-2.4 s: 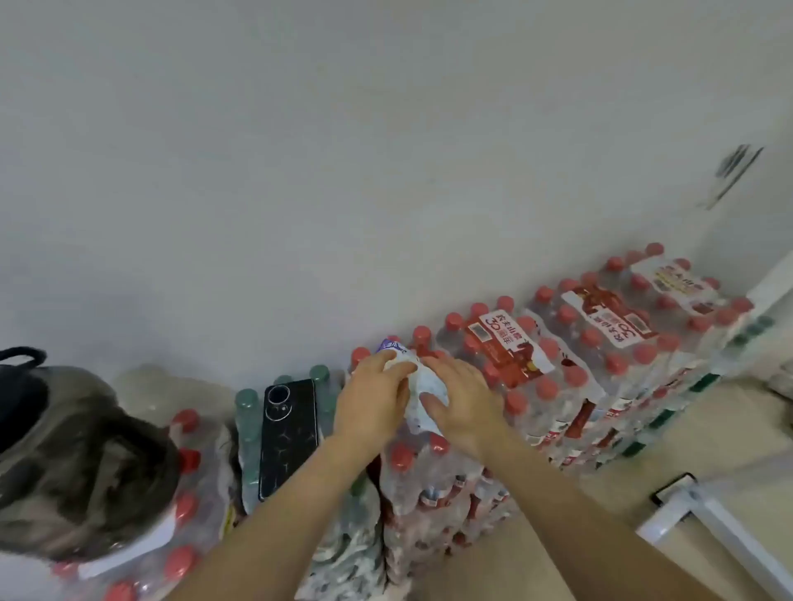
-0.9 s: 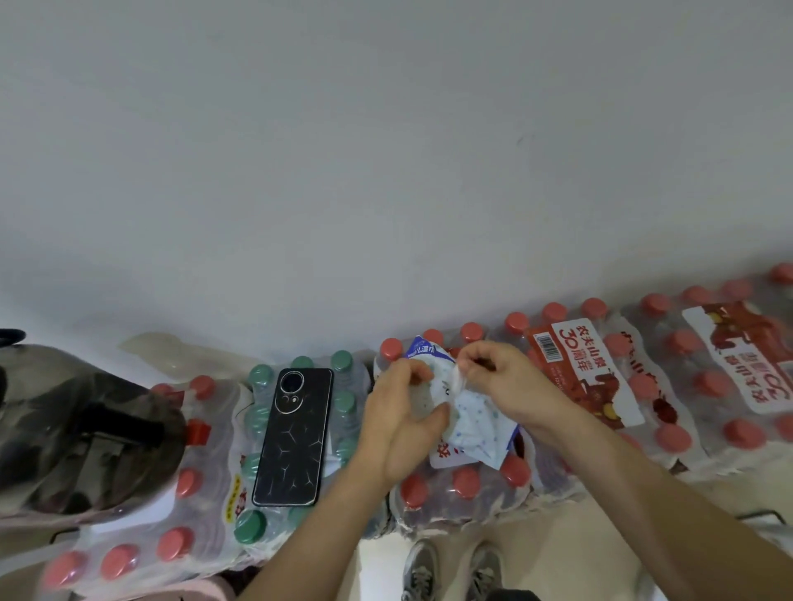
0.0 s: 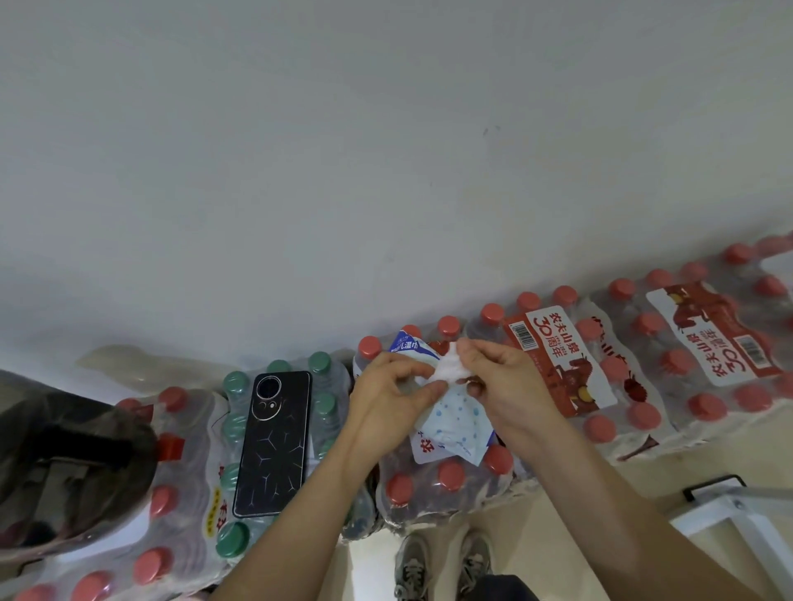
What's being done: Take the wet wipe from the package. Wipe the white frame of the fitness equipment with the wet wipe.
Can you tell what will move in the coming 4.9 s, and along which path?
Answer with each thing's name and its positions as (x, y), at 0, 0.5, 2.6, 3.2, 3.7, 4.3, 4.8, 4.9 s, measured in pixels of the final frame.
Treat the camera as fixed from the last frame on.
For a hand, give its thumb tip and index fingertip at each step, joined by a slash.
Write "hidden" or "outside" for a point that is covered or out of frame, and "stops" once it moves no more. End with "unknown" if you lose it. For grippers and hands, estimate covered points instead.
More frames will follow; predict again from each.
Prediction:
white wet wipe: (451, 367) (509, 387) hidden hidden hidden hidden hidden hidden
blue and white wet wipe package: (444, 403) (443, 398) (426, 382) hidden hidden hidden hidden hidden
right hand: (456, 340)/(443, 346) (526, 314)/(517, 314) unknown

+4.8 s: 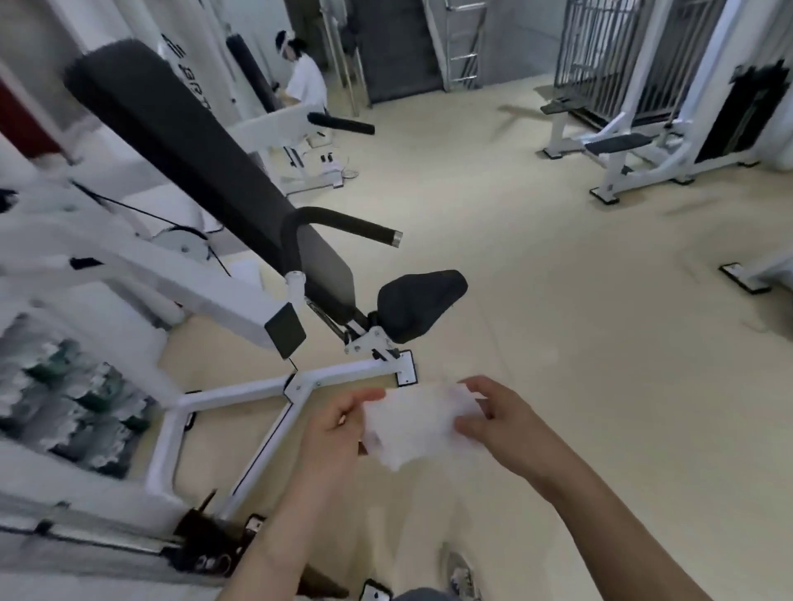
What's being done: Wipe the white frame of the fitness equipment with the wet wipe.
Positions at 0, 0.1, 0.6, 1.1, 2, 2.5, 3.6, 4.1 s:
white wet wipe: (416, 423) (402, 376) (385, 231) (345, 231) (301, 242) (297, 246) (236, 273) (276, 281)
left hand: (356, 405)/(384, 396) (351, 362)/(368, 345) (359, 230)/(343, 212) (343, 237)/(329, 226) (302, 264)/(278, 258) (310, 280)/(298, 272) (214, 284)/(203, 270) (258, 281)/(240, 297)
right hand: (463, 419)/(445, 395) (450, 347)/(432, 327) (412, 195)/(403, 189) (350, 235)/(347, 225) (301, 238)/(292, 232) (293, 233)/(279, 233) (210, 264)/(200, 258) (269, 272)/(251, 282)

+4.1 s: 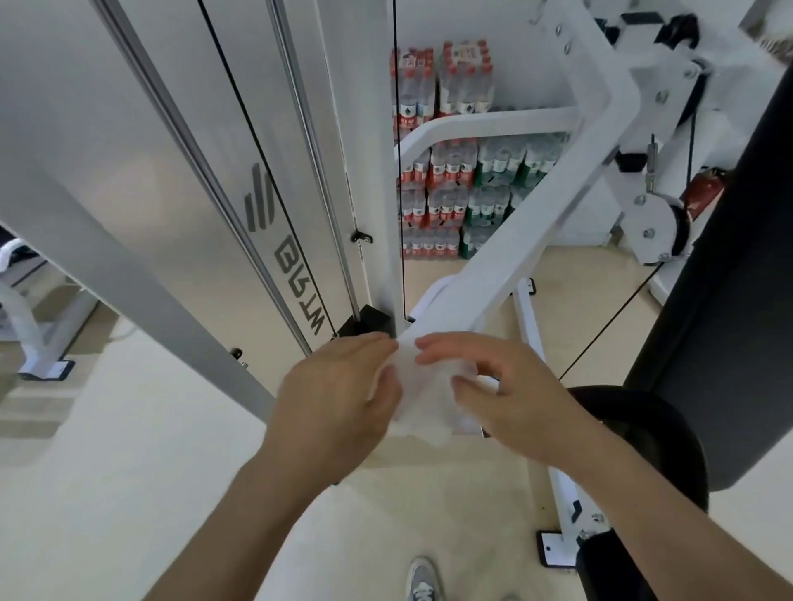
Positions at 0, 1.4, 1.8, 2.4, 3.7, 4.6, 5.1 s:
white wet wipe: (428, 394) (470, 326) (485, 259) (529, 195) (615, 109) (553, 153) (515, 193)
left hand: (398, 370)/(403, 344) (455, 300)/(433, 278) (488, 266)/(499, 271) (488, 232)/(512, 208) (566, 176)/(563, 178) (539, 215)/(518, 223) (497, 203)/(507, 169)
right hand: (460, 379)/(415, 358) (500, 320)/(495, 319) (466, 281)/(464, 238) (504, 199)/(506, 231) (600, 125)/(633, 111) (510, 181)/(539, 201) (484, 232)/(481, 250)

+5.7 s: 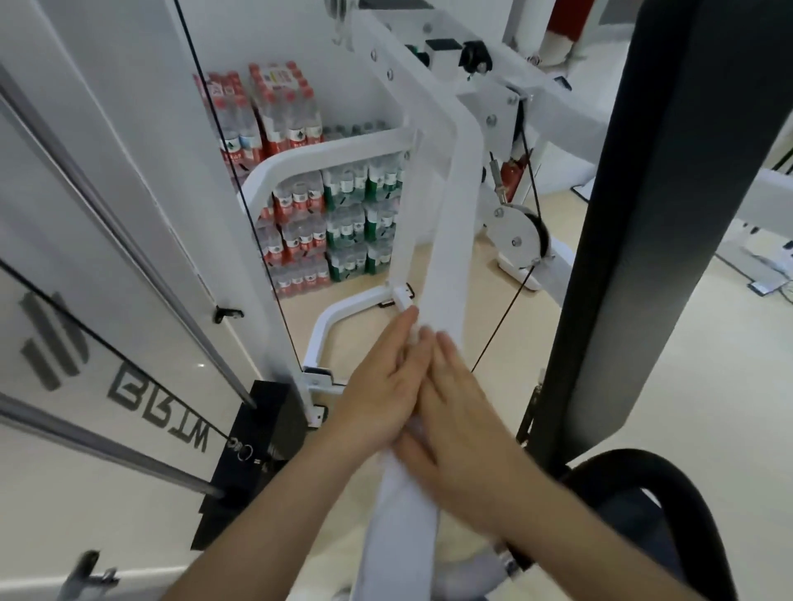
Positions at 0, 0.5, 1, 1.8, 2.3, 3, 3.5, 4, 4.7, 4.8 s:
white wet wipe: (428, 337) hidden hidden (496, 581) outside outside (553, 599) (546, 565) (650, 479) (683, 551)
left hand: (423, 332)/(416, 299) (425, 426)/(423, 375) (431, 552)/(460, 462) (484, 566)/(443, 533) outside outside outside/(514, 576) (479, 580)/(487, 509) (541, 543)/(506, 501) (541, 538)/(508, 497)
right hand: (394, 401)/(412, 326) (362, 556)/(376, 459) outside/(406, 557) (539, 510)/(505, 494) outside (540, 525)/(561, 519) (533, 507)/(520, 495) (555, 538)/(525, 469) (644, 514)/(665, 503) (665, 590)/(697, 581)

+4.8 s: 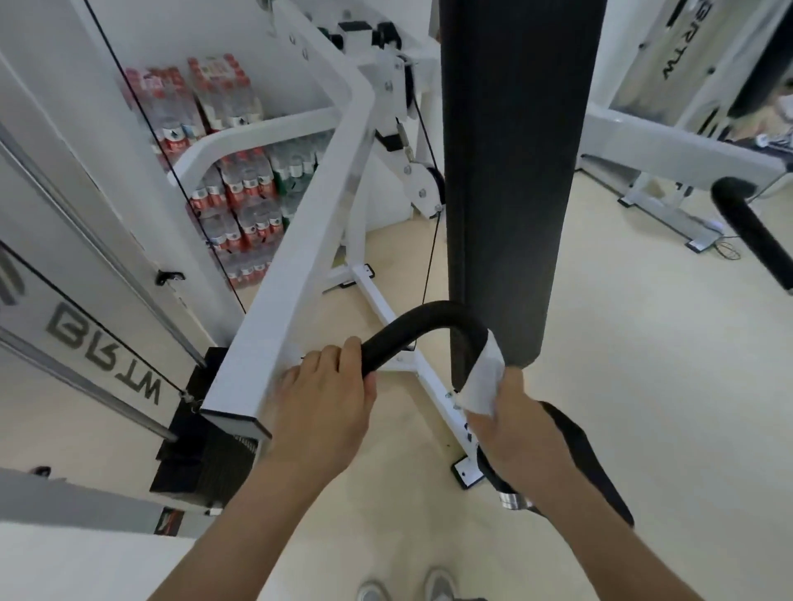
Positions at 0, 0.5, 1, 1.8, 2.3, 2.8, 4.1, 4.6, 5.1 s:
white wet wipe: (483, 375) (451, 332) (410, 330) (663, 454) outside outside hidden (696, 192) (702, 195)
left hand: (372, 372)/(354, 350) (402, 341)/(379, 324) (436, 370)/(416, 338) (681, 482)/(674, 487) outside outside (697, 194)/(696, 187) (714, 205)/(709, 199) (727, 215)/(724, 205)
right hand: (469, 403)/(493, 395) (461, 361)/(472, 304) (423, 325)/(415, 318) (704, 543)/(613, 440) outside outside (721, 156)/(709, 170) (725, 142)/(715, 143) (765, 148)/(751, 150)

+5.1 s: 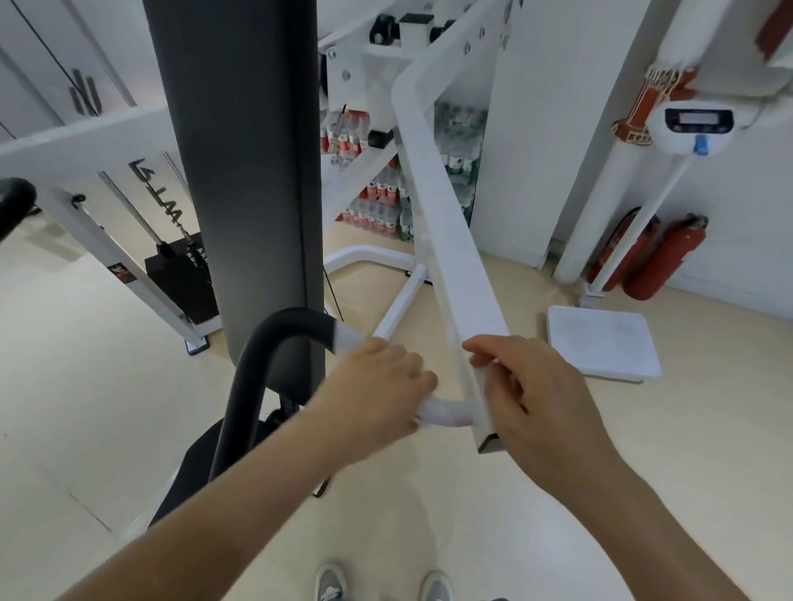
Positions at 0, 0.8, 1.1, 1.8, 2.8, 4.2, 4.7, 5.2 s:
white wet wipe: (352, 340) (460, 413) (525, 423) (493, 388) (444, 236) hidden hidden hidden
left hand: (398, 419)/(407, 401) (460, 341)/(477, 354) (518, 414)/(510, 410) (439, 318)/(418, 303) (414, 360)/(428, 313) (424, 222)/(424, 212) (427, 169)/(429, 192) (417, 140)/(411, 155)
right hand: (493, 367)/(463, 346) (473, 367)/(474, 344) (514, 340)/(513, 346) (573, 343)/(574, 350) (441, 281)/(474, 218) (450, 235)/(424, 248) (416, 161)/(398, 175) (398, 108)/(377, 115)

